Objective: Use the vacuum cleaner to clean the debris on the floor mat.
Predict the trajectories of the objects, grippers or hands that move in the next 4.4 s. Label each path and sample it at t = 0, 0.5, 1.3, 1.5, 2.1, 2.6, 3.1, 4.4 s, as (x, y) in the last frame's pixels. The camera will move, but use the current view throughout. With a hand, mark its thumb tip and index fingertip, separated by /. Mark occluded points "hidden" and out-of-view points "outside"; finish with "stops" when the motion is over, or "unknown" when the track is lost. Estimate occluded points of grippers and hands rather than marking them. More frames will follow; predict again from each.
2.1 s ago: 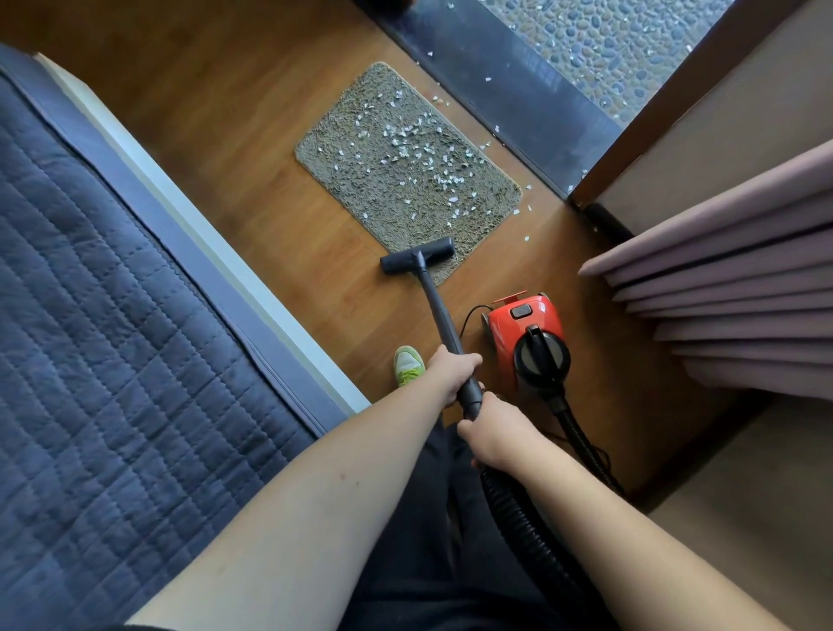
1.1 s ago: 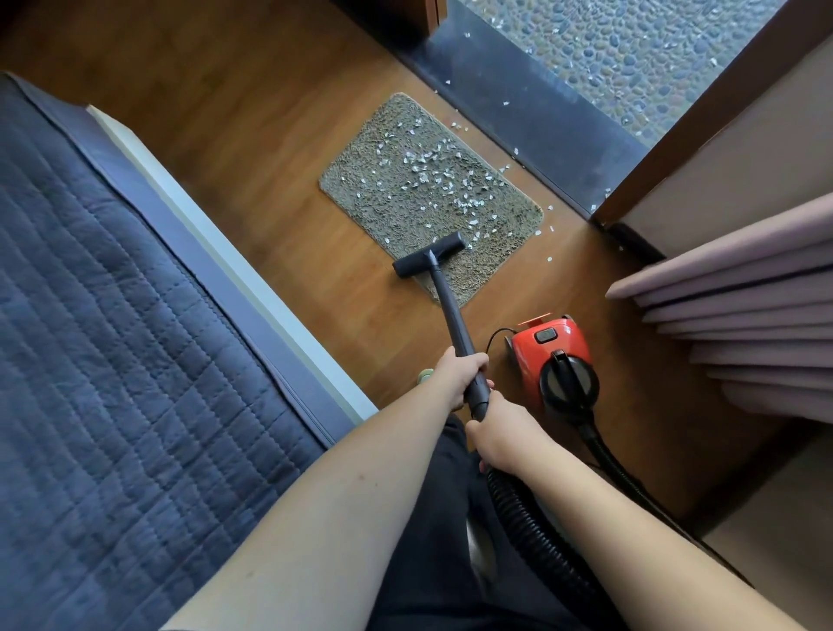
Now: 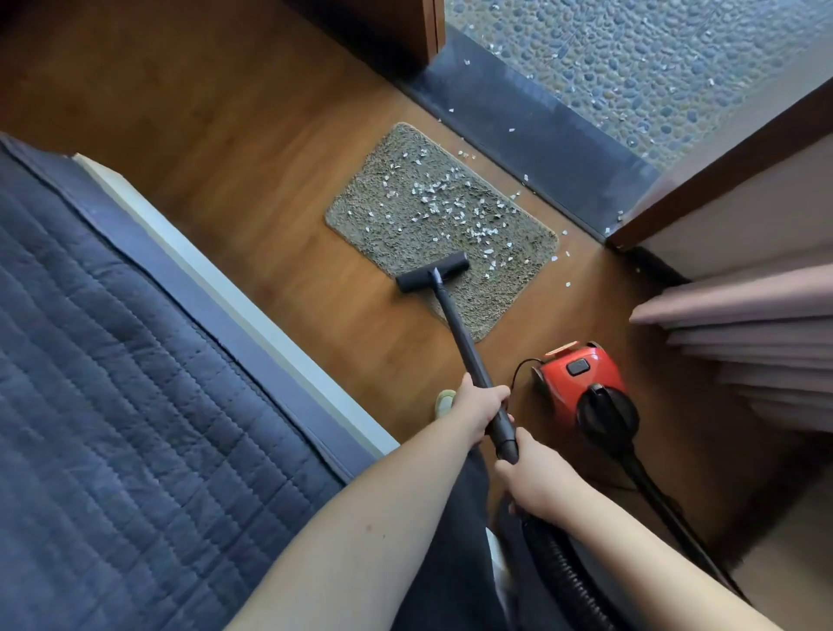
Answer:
black vacuum wand with floor nozzle and hose: (463, 345) (504, 341) (563, 389) (551, 375) (489, 336) (469, 365) (472, 341) (541, 351)
left hand: (507, 396)/(477, 376) (532, 388)/(503, 368) (593, 442)/(548, 410) (579, 424)/(536, 393) (515, 379)/(494, 365) (504, 406)/(475, 388) (509, 383)/(471, 362) (559, 393)/(539, 376)
right hand: (498, 464)/(502, 440) (520, 450)/(525, 434) (604, 527)/(598, 494) (583, 502)/(584, 481) (507, 438)/(516, 421) (502, 471)/(508, 445) (501, 446)/(505, 430) (549, 455)/(558, 435)

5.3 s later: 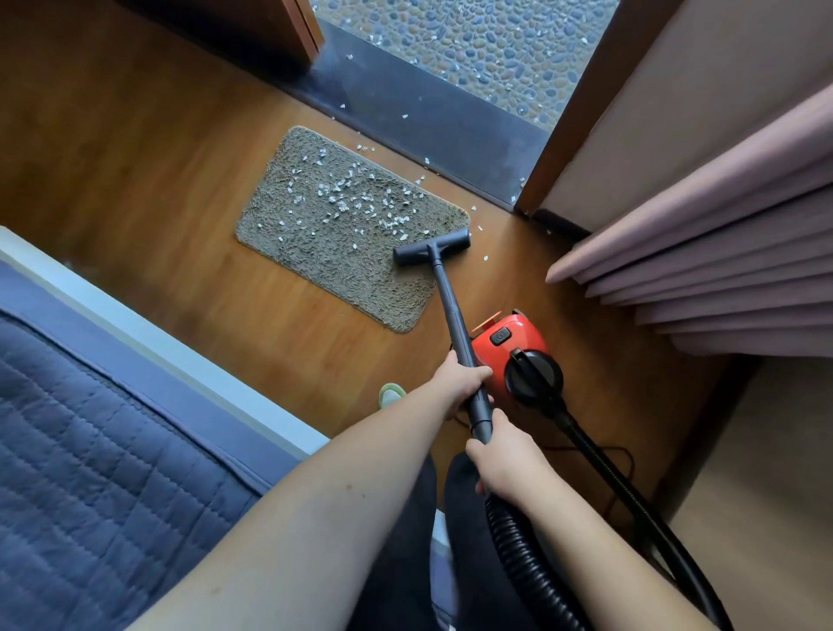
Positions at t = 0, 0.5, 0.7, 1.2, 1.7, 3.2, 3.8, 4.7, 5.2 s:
black vacuum wand with floor nozzle and hose: (456, 325) (451, 306) (460, 318) (498, 338) (499, 308) (552, 333) (547, 322) (473, 273) (445, 324)
left hand: (491, 373)/(472, 359) (477, 345)/(460, 333) (488, 365)/(469, 342) (530, 398)/(509, 378) (524, 355)/(506, 342) (558, 380)/(539, 360) (558, 366)/(535, 346) (486, 314)/(476, 304) (470, 374)/(452, 360)
right hand: (473, 440)/(483, 417) (452, 404)/(467, 387) (472, 428)/(484, 402) (512, 467)/(522, 429) (498, 410)/(507, 399) (516, 432)/(529, 424) (518, 407)/(524, 405) (469, 357)/(474, 354) (450, 439)/(465, 415)

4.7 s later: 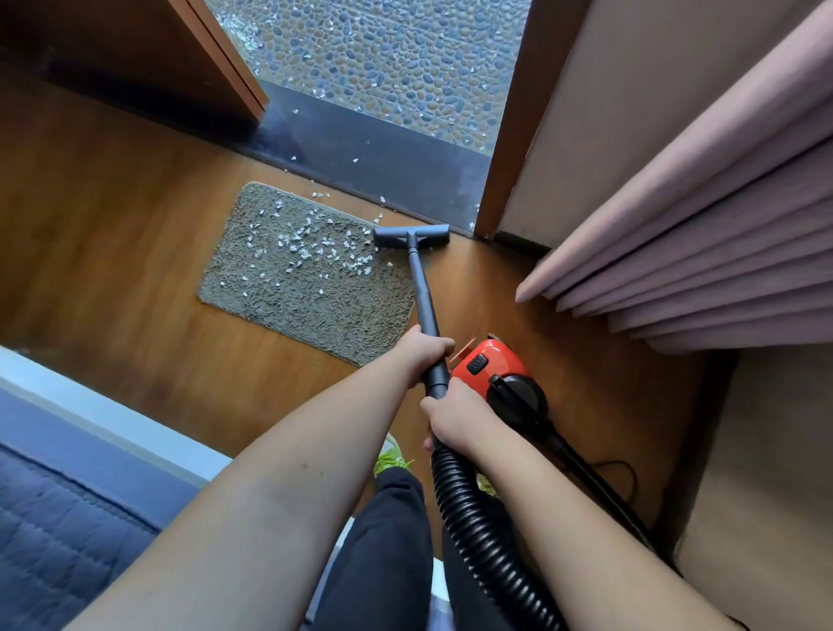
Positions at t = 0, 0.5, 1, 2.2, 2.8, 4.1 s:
black vacuum wand with floor nozzle and hose: (426, 311) (404, 368) (383, 350) (332, 351) (362, 383) (343, 352)
left hand: (448, 350)/(438, 340) (438, 416)/(421, 401) (414, 390)/(404, 380) (366, 385)/(362, 376) (401, 433)/(382, 417) (389, 402)/(373, 388)
right hand: (429, 401)/(436, 397) (417, 496)/(433, 465) (392, 459)/(409, 440) (345, 476)/(361, 454) (362, 515)/(389, 478) (354, 463)/(358, 469)

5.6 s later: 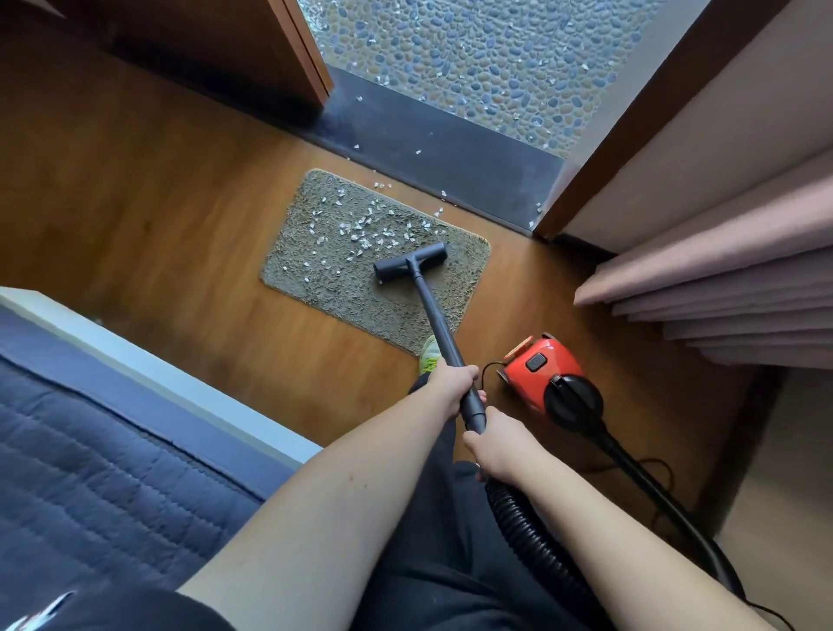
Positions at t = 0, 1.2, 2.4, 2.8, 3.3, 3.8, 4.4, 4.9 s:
black vacuum wand with floor nozzle and hose: (441, 330) (417, 339) (416, 348) (416, 337) (398, 305) (423, 336) (411, 282) (445, 311)
left hand: (474, 377)/(461, 367) (456, 376)/(440, 364) (455, 383)/(438, 374) (450, 385)/(435, 371) (425, 347)/(415, 339) (458, 386)/(441, 372) (437, 324)/(427, 316) (473, 356)/(458, 345)
right hand: (470, 433)/(475, 429) (443, 437)/(453, 431) (444, 447)/(455, 438) (439, 448)/(451, 437) (402, 395)/(420, 397) (445, 442)/(457, 435) (420, 363)/(434, 363) (457, 405)/(461, 403)

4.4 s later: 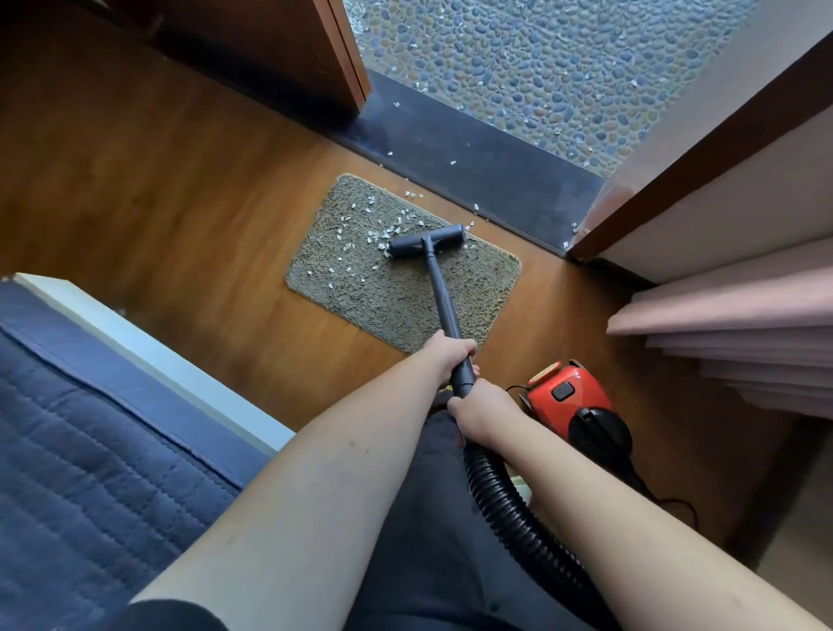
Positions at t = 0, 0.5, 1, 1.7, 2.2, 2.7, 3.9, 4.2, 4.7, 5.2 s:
black vacuum wand with floor nozzle and hose: (446, 311) (481, 346) (480, 326) (483, 344) (466, 363) (461, 290) (500, 285) (509, 296) (500, 268) (501, 250)
left hand: (470, 355)/(458, 344) (507, 394)/(490, 378) (501, 376)/(489, 362) (503, 390)/(490, 376) (495, 407)/(477, 392) (486, 339)/(472, 328) (525, 332)/(507, 324) (535, 347)/(505, 329) (521, 320)/(498, 308) (522, 297)/(508, 286)
right hand: (455, 403)/(467, 401) (492, 454)/(495, 449) (486, 430)/(491, 427) (490, 449)/(494, 447) (478, 479)/(486, 472) (468, 383)/(477, 384) (516, 381)/(526, 378) (536, 390)/(539, 386) (515, 363)/(526, 362) (515, 330)/(519, 332)

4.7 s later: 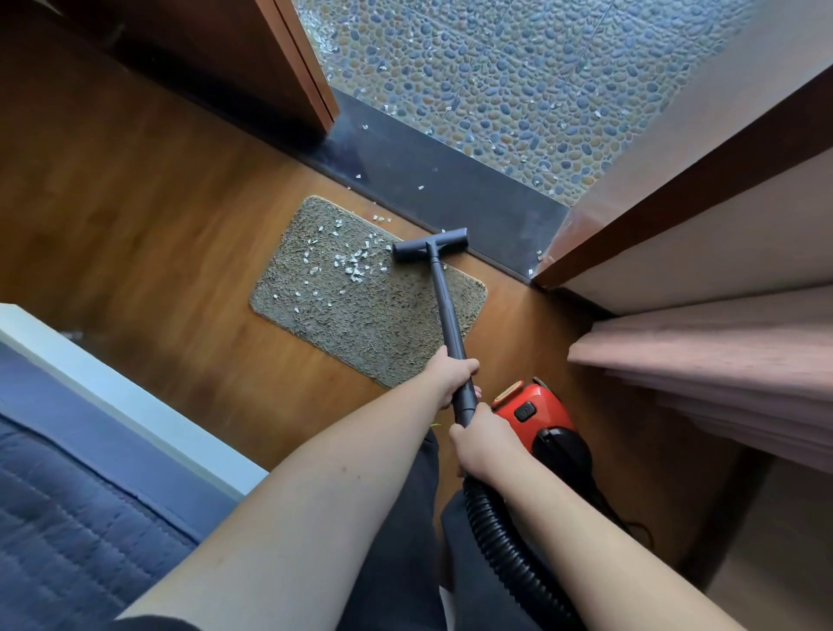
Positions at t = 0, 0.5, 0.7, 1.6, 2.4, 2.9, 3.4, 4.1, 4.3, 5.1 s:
black vacuum wand with floor nozzle and hose: (449, 320) (449, 303) (459, 319) (520, 370) (471, 341) (473, 383) (434, 354) (424, 402) (387, 404) (356, 352)
left hand: (471, 369)/(452, 353) (472, 347)/(459, 334) (482, 368)/(465, 349) (533, 423)/(515, 400) (484, 391)/(473, 377) (493, 438)/(460, 404) (460, 397)/(446, 384) (453, 440)/(438, 426) (427, 438)/(411, 424) (394, 386)/(377, 372)
right hand: (456, 427)/(469, 422) (456, 393)/(462, 393) (466, 418)/(471, 415) (508, 486)/(517, 483) (466, 443)/(470, 442) (472, 512)/(482, 505) (446, 463)/(461, 452) (440, 523)/(457, 497) (418, 515)/(436, 492) (374, 449)/(397, 431)

